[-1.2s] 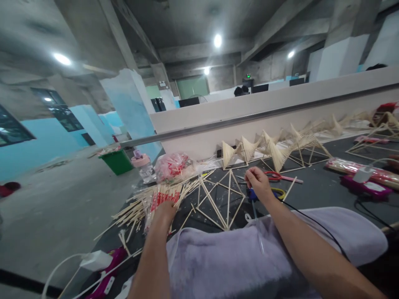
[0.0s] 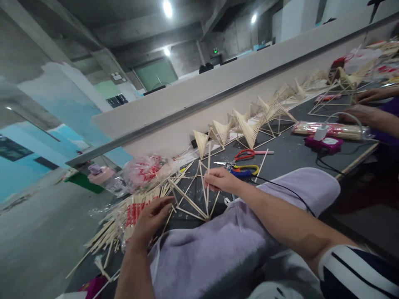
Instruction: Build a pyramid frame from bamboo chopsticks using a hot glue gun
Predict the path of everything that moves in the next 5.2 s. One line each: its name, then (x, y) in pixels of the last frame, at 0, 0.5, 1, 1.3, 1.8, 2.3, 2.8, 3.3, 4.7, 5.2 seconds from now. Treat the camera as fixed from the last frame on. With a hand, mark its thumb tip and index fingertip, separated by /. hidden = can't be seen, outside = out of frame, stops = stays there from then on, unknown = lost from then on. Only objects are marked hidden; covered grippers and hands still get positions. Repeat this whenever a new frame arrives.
bamboo chopstick: (208, 173) (201, 186) (194, 189) (194, 193) (195, 195) (194, 194) (186, 195) stops
left hand: (172, 206)/(173, 202) (194, 186)/(195, 179) (192, 186)/(193, 185) (190, 184)/(189, 183) (192, 185)/(190, 185) (191, 185)/(189, 186) (171, 179)/(170, 177) (164, 173)/(173, 173) (176, 182)/(175, 175) (176, 182)/(173, 176)
right hand: (205, 178)/(207, 188) (199, 194)/(204, 199) (198, 203)/(198, 202) (210, 204)/(212, 205) (211, 212)/(210, 214) (208, 218)/(211, 216) (208, 217)/(211, 216) (208, 216)/(207, 215) (208, 217)/(210, 216) (209, 218)/(211, 217)

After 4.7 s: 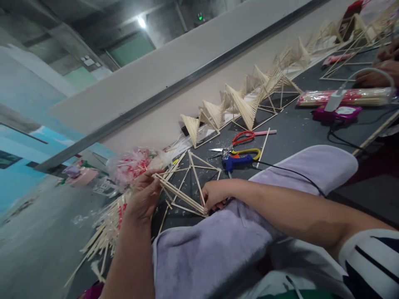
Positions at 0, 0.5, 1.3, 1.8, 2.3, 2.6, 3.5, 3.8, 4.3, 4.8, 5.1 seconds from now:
right hand: (205, 214)/(207, 212) (207, 215)/(208, 213) (209, 215)/(210, 214) (210, 212)/(208, 214) (214, 203)/(208, 211) (213, 207)/(209, 211) (211, 209)/(207, 212) (210, 210)/(207, 213) (211, 210)/(208, 214) stops

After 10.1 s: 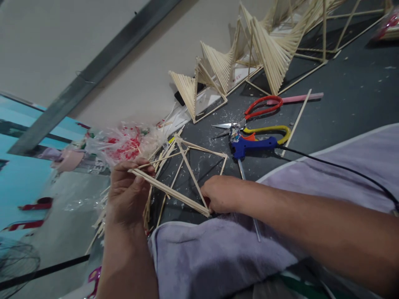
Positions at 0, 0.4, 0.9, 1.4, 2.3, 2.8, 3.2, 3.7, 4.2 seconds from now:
left hand: (147, 179)/(134, 169) (146, 180)/(134, 170) (143, 181)/(133, 170) (143, 179)/(136, 169) (142, 181)/(133, 168) (138, 183)/(129, 171) stops
right hand: (213, 211)/(208, 207) (212, 215)/(207, 211) (208, 215)/(207, 214) stops

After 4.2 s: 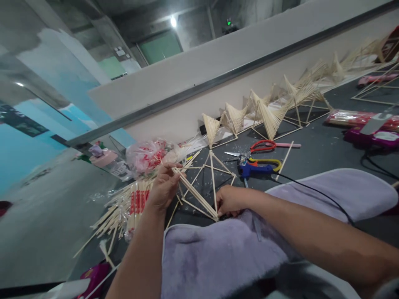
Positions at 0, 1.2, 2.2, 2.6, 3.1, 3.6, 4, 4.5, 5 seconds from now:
bamboo chopstick: (196, 192) (196, 193) (149, 223) (152, 225) (155, 234) (157, 230) (162, 230) (168, 229) (166, 235)
scissors with red and yellow handles: (257, 155) (257, 155) (257, 155) (257, 155) (258, 157) (268, 138) (277, 118) (256, 116) (266, 148)
blue hot glue gun: (254, 169) (254, 169) (254, 169) (254, 169) (254, 169) (254, 169) (263, 149) (253, 168) (253, 168)
left hand: (180, 176)/(175, 167) (181, 182)/(176, 173) (123, 193)/(118, 191) (138, 195)/(139, 190) (148, 195)/(149, 192) (151, 193)/(154, 192) (155, 193)/(157, 191) (165, 193)/(168, 191) (164, 196)/(166, 196)
right hand: (219, 218)/(218, 218) (220, 218)/(219, 218) (223, 199)/(225, 198) (218, 202)/(223, 200) (251, 152)/(252, 150) unknown

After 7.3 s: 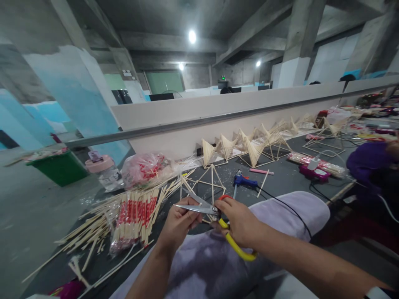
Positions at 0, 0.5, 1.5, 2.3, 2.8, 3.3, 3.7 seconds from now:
bamboo chopstick: (193, 210) (200, 209) (202, 208) stops
left hand: (200, 209)/(197, 213) (201, 207)/(201, 223) (202, 209)/(205, 215) (202, 208)/(203, 219) (197, 211)/(201, 209) (201, 208)/(203, 216) (198, 212)/(203, 211)
right hand: (217, 228)/(213, 208) (226, 226)/(214, 207) (225, 228)/(214, 213) (227, 232)/(215, 218) (224, 228)/(217, 221) (225, 232)/(215, 219) (224, 233)/(214, 216)

